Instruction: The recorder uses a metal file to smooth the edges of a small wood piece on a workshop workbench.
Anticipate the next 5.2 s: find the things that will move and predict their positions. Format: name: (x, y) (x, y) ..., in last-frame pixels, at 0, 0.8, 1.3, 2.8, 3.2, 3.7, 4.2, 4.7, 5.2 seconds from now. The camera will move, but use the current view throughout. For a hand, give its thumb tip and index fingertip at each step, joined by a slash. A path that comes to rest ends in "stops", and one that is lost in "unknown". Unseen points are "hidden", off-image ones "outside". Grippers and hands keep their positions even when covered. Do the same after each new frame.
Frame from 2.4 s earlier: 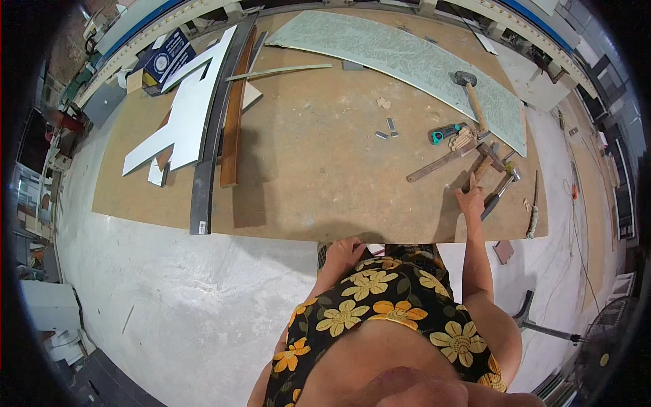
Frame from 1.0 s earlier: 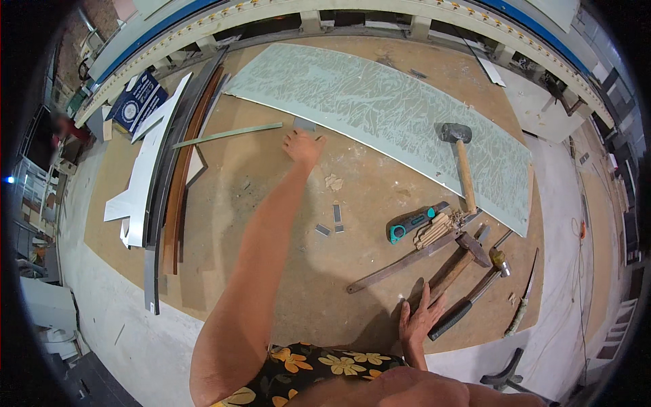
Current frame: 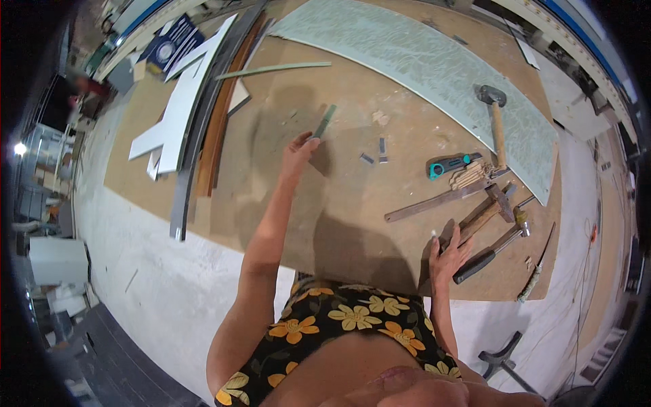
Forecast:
small gray panel offcut with green edge: (323, 123) (319, 206) (330, 210) (340, 208) (338, 204) (336, 202) (354, 215) (345, 212) (345, 212)
rusty flat file with beige wrapping: (452, 193) (452, 193) (452, 193) (452, 193) (452, 193) (452, 199) (442, 214) (416, 208) (412, 205)
left hand: (316, 142)/(309, 135) (304, 196)/(337, 199) (323, 223)/(329, 210) (337, 220)/(329, 198) (336, 217)/(326, 195) (334, 214)/(324, 193) (362, 214)/(349, 188) (384, 233)/(388, 215) (384, 229)/(393, 219)
right hand: (437, 241)/(459, 225) (438, 233)/(459, 219) (434, 242)/(458, 228) (463, 179)/(484, 179) (473, 180)/(486, 177) (468, 183)/(469, 187) (453, 190)/(452, 194) (423, 194)/(422, 187) (423, 200)/(421, 201)

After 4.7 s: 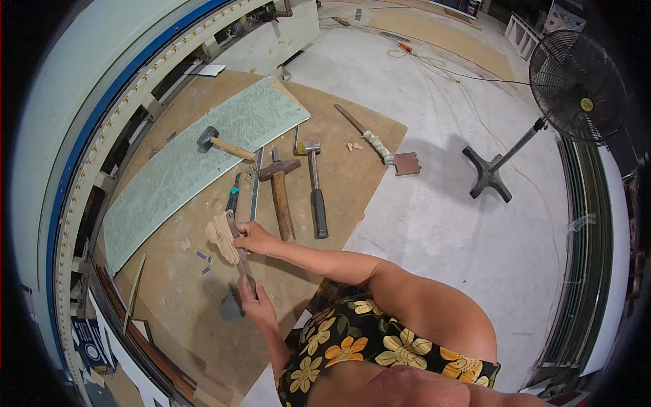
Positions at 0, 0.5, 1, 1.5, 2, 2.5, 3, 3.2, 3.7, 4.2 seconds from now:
rusty flat file with beige wrapping: (239, 254) (232, 258) (235, 273) (230, 275) (221, 276) (226, 284) (237, 273) (237, 273) (238, 267) (250, 211)
left hand: (257, 285)/(246, 275) (249, 285)/(249, 273) (242, 284)/(247, 277) (239, 288)/(246, 283) (239, 291)/(247, 288) (242, 297)/(248, 291) (249, 294)/(255, 290) (249, 294)/(253, 288) (249, 289)/(252, 283) (264, 273)/(253, 266)
right hand: (232, 244)/(230, 241) (237, 245)/(239, 247) (236, 264)/(238, 261) (232, 274)/(233, 269) (236, 279)/(233, 271) (233, 288)/(230, 282) (238, 270)/(239, 268) (238, 269)/(237, 269) (240, 267)/(242, 266) (254, 212)/(258, 209)

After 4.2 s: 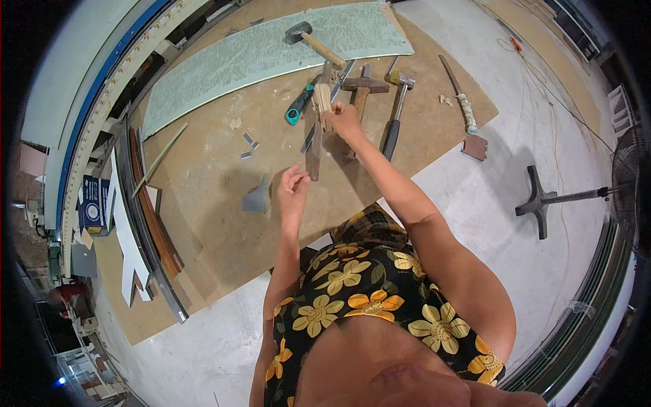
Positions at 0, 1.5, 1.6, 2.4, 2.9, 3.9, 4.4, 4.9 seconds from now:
long metal file with white wrapped handle: (461, 94) (454, 84) (451, 82) (322, 146) (308, 167) (303, 185) (315, 176) (330, 168)
left hand: (306, 178)/(297, 167) (310, 189)/(302, 178) (310, 189)/(303, 178) (290, 150)/(292, 138) (289, 158)/(293, 145) (280, 183)/(283, 176) (288, 186)/(281, 177) (315, 164)/(309, 158)
right hand: (321, 116)/(326, 115) (455, 111)/(461, 108) (452, 108)/(458, 104) (352, 173)/(348, 161) (345, 189)/(339, 179) (324, 202)/(323, 208) (330, 195)/(333, 199) (343, 189)/(340, 191)

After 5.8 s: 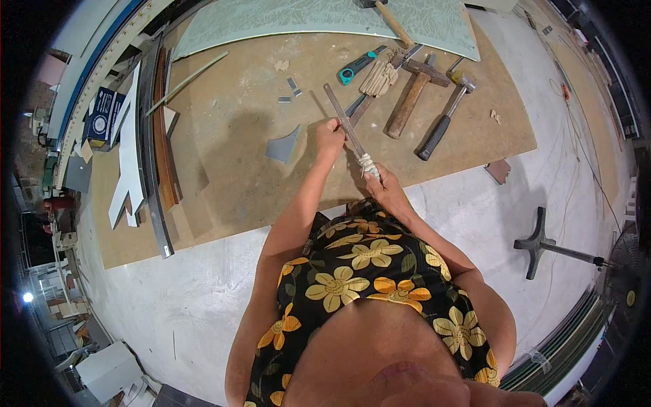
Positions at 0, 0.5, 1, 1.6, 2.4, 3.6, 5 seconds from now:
small gray panel offcut with green edge: (283, 148) (283, 148) (287, 144) (287, 144) (287, 144) (271, 128) (262, 131)
long metal file with white wrapped handle: (360, 151) (361, 142) (357, 140) (353, 140) (342, 147) (308, 146) (272, 131)
left hand: (342, 126)/(346, 123) (322, 135)/(320, 125) (293, 154)/(277, 141) (293, 155)/(275, 141) (293, 156)/(275, 140) (273, 138)/(266, 126) (266, 142)/(259, 133)
right hand: (365, 174)/(363, 176) (367, 169)/(364, 173) (372, 155)/(353, 159) (370, 160)/(350, 159) (357, 165)/(346, 166) (323, 162)/(316, 145) (291, 148)/(283, 132)

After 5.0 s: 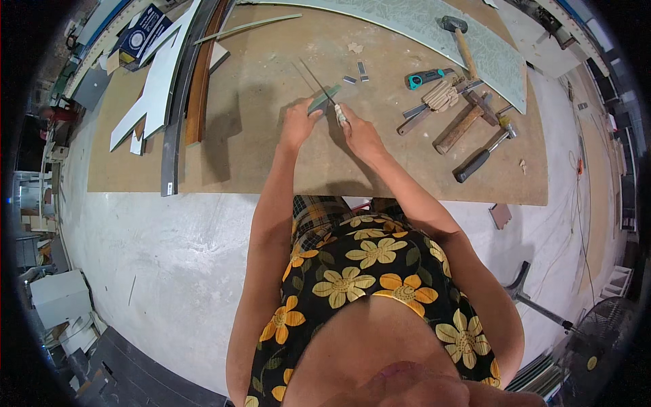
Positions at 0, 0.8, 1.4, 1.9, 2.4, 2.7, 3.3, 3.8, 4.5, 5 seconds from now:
long metal file with white wrapped handle: (334, 104) (352, 129) (347, 114) (344, 119) (341, 121) (341, 121) (340, 116) (359, 136) (365, 129) (343, 112)
right hand: (347, 127)/(344, 108) (363, 150)/(360, 130) (356, 134)/(353, 114) (352, 144)/(350, 121) (350, 143)/(348, 126) (347, 146)/(348, 126) (350, 135)/(350, 122) (369, 155)/(368, 144) (376, 151)/(373, 135) (352, 129)/(350, 120)

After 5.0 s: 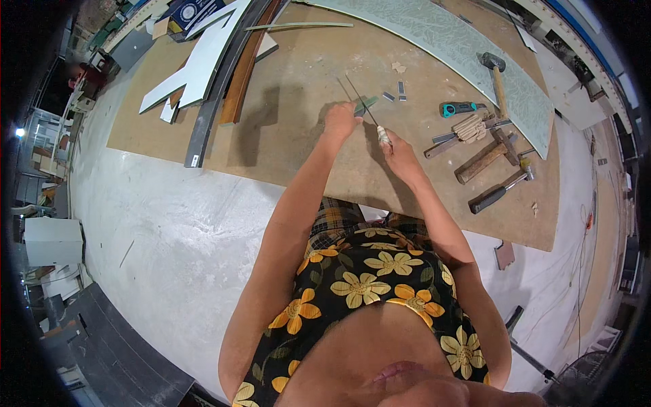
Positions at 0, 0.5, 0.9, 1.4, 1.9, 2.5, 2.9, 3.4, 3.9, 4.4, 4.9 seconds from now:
small gray panel offcut with green edge: (362, 106) (363, 105) (360, 101) (362, 103) (363, 106) (366, 106) (366, 104) (366, 106) (368, 109) (339, 109) (338, 108)
long metal file with white wrapped handle: (377, 125) (380, 136) (395, 152) (391, 133) (368, 107) (368, 109) (390, 154) (399, 159) (397, 166) (392, 161) (391, 159)
left hand: (360, 121)/(353, 110) (360, 120)/(353, 109) (360, 117)/(350, 105) (359, 118)/(350, 109) (359, 119)/(352, 109) (361, 120)/(355, 113) (362, 119)/(352, 109) (361, 119)/(353, 110) (362, 121)/(354, 115) (342, 115)/(334, 113) (341, 115)/(333, 114)
right hand: (383, 143)/(383, 134) (384, 154)/(385, 141) (400, 174)/(400, 159) (397, 154)/(396, 142) (375, 123)/(374, 115) (374, 126)/(375, 116) (393, 171)/(393, 158) (405, 182)/(403, 173) (404, 187)/(405, 171) stops

